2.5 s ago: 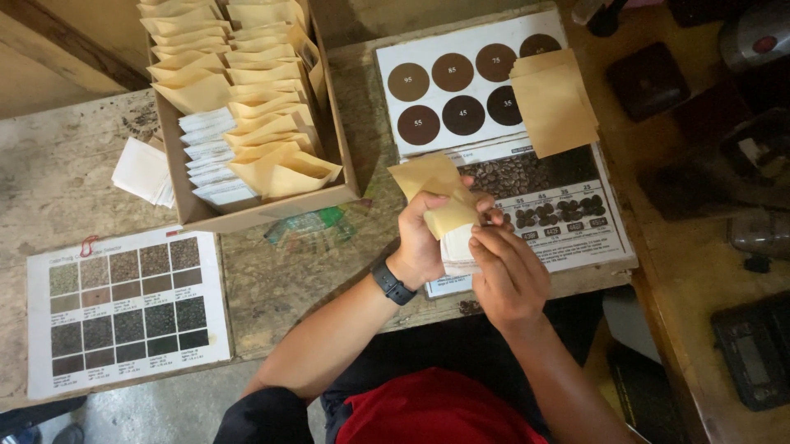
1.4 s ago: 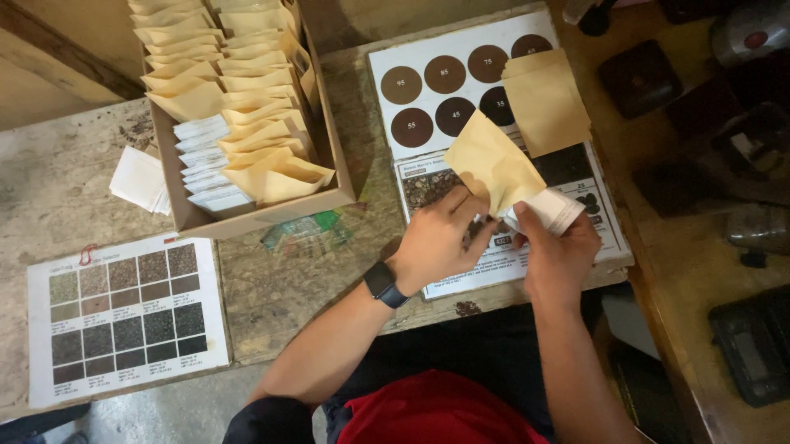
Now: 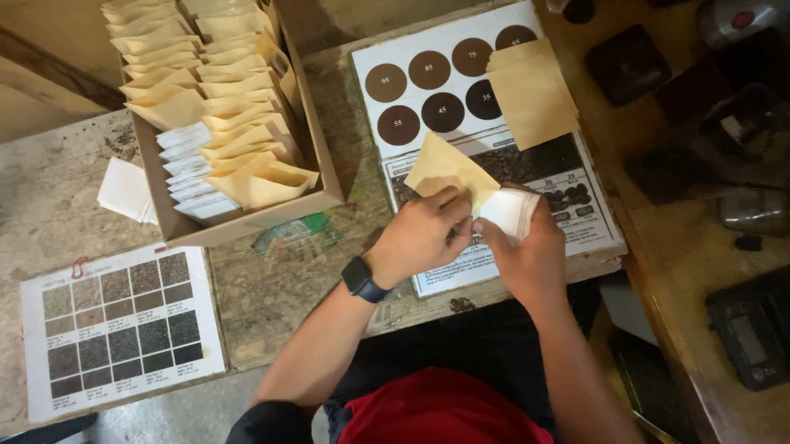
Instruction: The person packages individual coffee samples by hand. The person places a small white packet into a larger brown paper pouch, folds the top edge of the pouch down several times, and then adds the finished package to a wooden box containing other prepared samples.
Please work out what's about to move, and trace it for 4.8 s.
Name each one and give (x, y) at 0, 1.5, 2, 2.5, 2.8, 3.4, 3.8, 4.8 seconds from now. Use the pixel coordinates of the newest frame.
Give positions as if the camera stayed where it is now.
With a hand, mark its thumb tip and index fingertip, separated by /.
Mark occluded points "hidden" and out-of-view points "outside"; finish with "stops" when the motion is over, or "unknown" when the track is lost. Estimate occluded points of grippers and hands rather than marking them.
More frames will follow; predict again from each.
brown paper pouch: (448, 173) (441, 185) (465, 172) (443, 172) (434, 170) (476, 152) (480, 154) (480, 157)
small white packet: (509, 212) (494, 224) (521, 210) (499, 208) (491, 213) (518, 209) (522, 213) (513, 215)
left hand: (468, 223)/(466, 222) (471, 233)/(453, 236) (461, 178)/(444, 174) (466, 179)/(454, 168) (432, 167)/(448, 198) (473, 193)/(476, 210) (481, 203)/(480, 223) (470, 212)/(465, 213)
right hand: (474, 222)/(509, 192) (476, 233)/(496, 190) (499, 211)/(520, 183) (484, 207)/(510, 179) (471, 213)/(475, 226) (495, 196)/(494, 221) (497, 200)/(496, 224) (489, 211)/(483, 238)

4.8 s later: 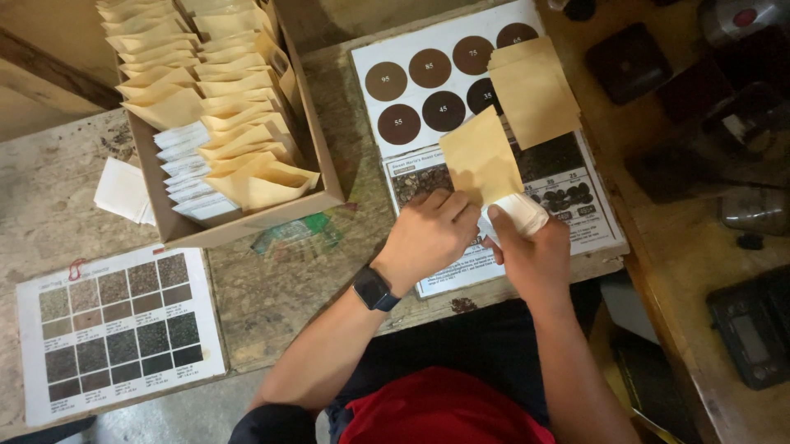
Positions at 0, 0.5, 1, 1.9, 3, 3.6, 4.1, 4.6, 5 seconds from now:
brown paper pouch: (481, 158) (479, 154) (414, 194) (448, 183) (460, 188) (465, 194) (469, 199) (478, 201) (491, 248)
small white packet: (515, 216) (522, 213) (449, 243) (477, 227) (480, 213) (489, 220) hidden hidden hidden
left hand: (471, 213)/(467, 214) (483, 213)/(467, 214) (420, 169)/(433, 168) (427, 167)/(470, 185) (480, 214)/(468, 241) (487, 230)/(475, 255) (491, 241)/(478, 264) (495, 253)/(486, 257) (492, 259)/(493, 238)
right hand: (491, 211)/(485, 239) (492, 207)/(489, 224) (465, 232)/(457, 219) (472, 212)/(479, 217) (486, 218)/(485, 213) (502, 229)/(490, 233) (489, 227)/(495, 240) (505, 227)/(505, 231) (546, 260)/(529, 270)

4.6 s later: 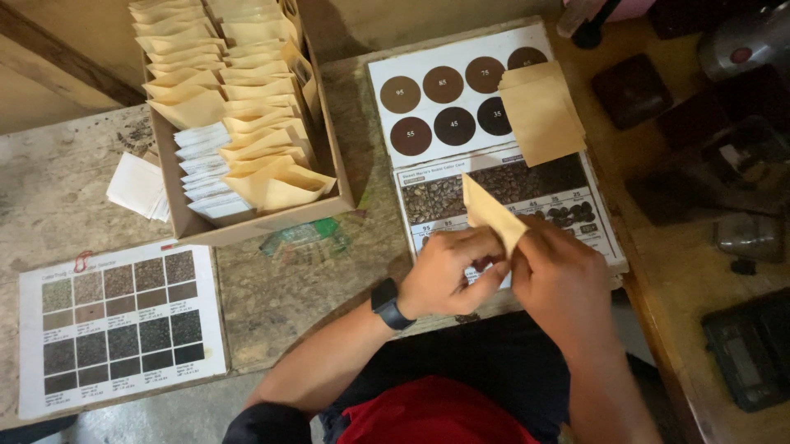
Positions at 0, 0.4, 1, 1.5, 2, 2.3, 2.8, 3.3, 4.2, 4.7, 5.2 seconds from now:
brown paper pouch: (492, 215) (503, 260) (477, 259) (387, 177) (162, 100) (193, 107) (184, 112) (187, 114) (186, 105) (192, 108) (192, 108)
left hand: (509, 265)/(499, 268) (505, 270)/(508, 250) (471, 283)/(471, 246) (211, 191)/(212, 175) (187, 163)/(200, 150) (191, 168)/(195, 154) (182, 149)/(200, 143) (206, 146)/(201, 143) (177, 135)/(178, 136) (186, 144)/(174, 142) (173, 131)/(154, 128)
right hand: (516, 242)/(516, 245) (556, 275)/(539, 284) (493, 259)/(532, 282) (413, 192)/(431, 159) (192, 96)/(184, 93) (222, 102)/(219, 100) (212, 135)/(203, 119) (200, 111)/(198, 107) (219, 119)/(220, 118) (189, 112)/(165, 100) (179, 129)/(190, 120)

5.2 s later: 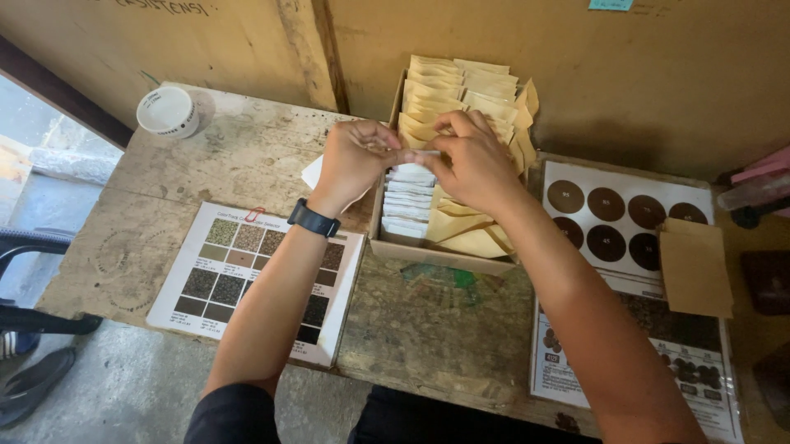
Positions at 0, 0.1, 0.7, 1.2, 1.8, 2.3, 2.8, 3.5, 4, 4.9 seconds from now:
small white packet: (416, 158) (413, 158) (505, 206) (683, 357) (712, 381) (713, 381) (705, 379) (704, 384) (677, 378) (664, 360)
brown paper pouch: (695, 271) (695, 271) (695, 271) (695, 271) (708, 262) (690, 257) (686, 258) (717, 240) (604, 275) (624, 289)
left hand: (416, 158)/(402, 150) (415, 150)/(400, 141) (485, 225)/(486, 206) (615, 273)/(620, 259) (702, 314)/(698, 292) (683, 300)/(688, 280) (685, 302)/(686, 278) (677, 271)/(704, 272) (582, 312)/(601, 313) (618, 327)/(638, 323)
right hand: (422, 159)/(427, 155) (428, 162)/(430, 154) (509, 217)/(512, 199) (672, 363)/(705, 330) (685, 377)/(738, 373) (687, 376)/(730, 373) (683, 377)/(726, 374) (684, 381)/(735, 378) (674, 380)/(687, 373) (655, 360)/(669, 359)

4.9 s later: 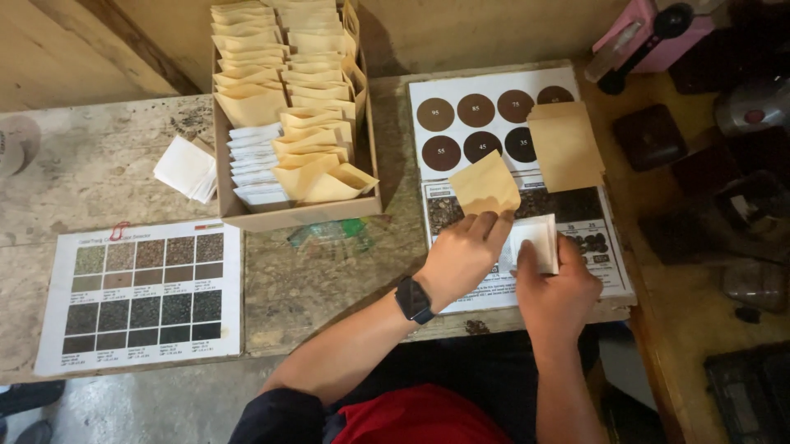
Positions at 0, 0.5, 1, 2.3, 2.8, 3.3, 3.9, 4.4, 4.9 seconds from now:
small white packet: (530, 243) (534, 243) (537, 242) (491, 263) (490, 263) (513, 263) (563, 247) (553, 250) (546, 249)
brown paper pouch: (485, 187) (482, 192) (485, 184) (460, 214) (456, 212) (458, 209) (520, 196) (505, 206) (501, 201)
left hand: (489, 226)/(504, 216) (495, 231)/(507, 223) (507, 223)/(509, 228) (474, 206)/(485, 210) (477, 198)/(482, 193) (516, 209)/(503, 207) (521, 248)/(509, 238) (510, 257)/(506, 244) (503, 252)/(501, 250)
right hand: (528, 246)/(539, 240) (519, 247)/(538, 243) (511, 236)/(529, 244) (497, 256)/(496, 265) (500, 255)/(494, 261) (506, 245)/(509, 257) (538, 237)/(558, 233) (524, 240)/(545, 237) (518, 238)/(537, 241)

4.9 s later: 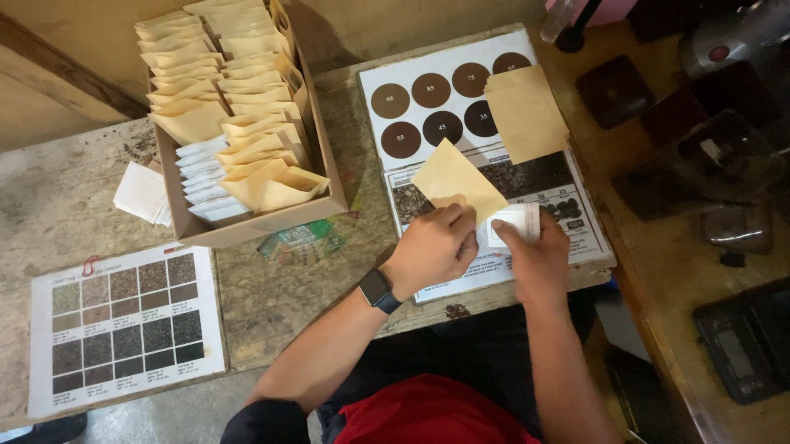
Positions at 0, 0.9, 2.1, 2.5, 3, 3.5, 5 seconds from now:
small white packet: (513, 226) (505, 215) (499, 214) (499, 213) (513, 216) (458, 239) (518, 226)
brown paper pouch: (458, 184) (443, 208) (440, 206) (440, 201) (446, 191) (441, 199) (467, 178)
left hand: (470, 235)/(468, 233) (476, 246)/(468, 247) (474, 247)/(469, 242) (472, 241)/(466, 237) (481, 229)/(478, 236) (418, 171)/(462, 179) (483, 229)/(462, 236)
right hand: (482, 219)/(505, 218) (490, 237)/(504, 192) (483, 237)/(491, 217) (481, 238)/(488, 217) (493, 222)/(507, 217) (467, 240)/(465, 230) (499, 219)/(510, 233)

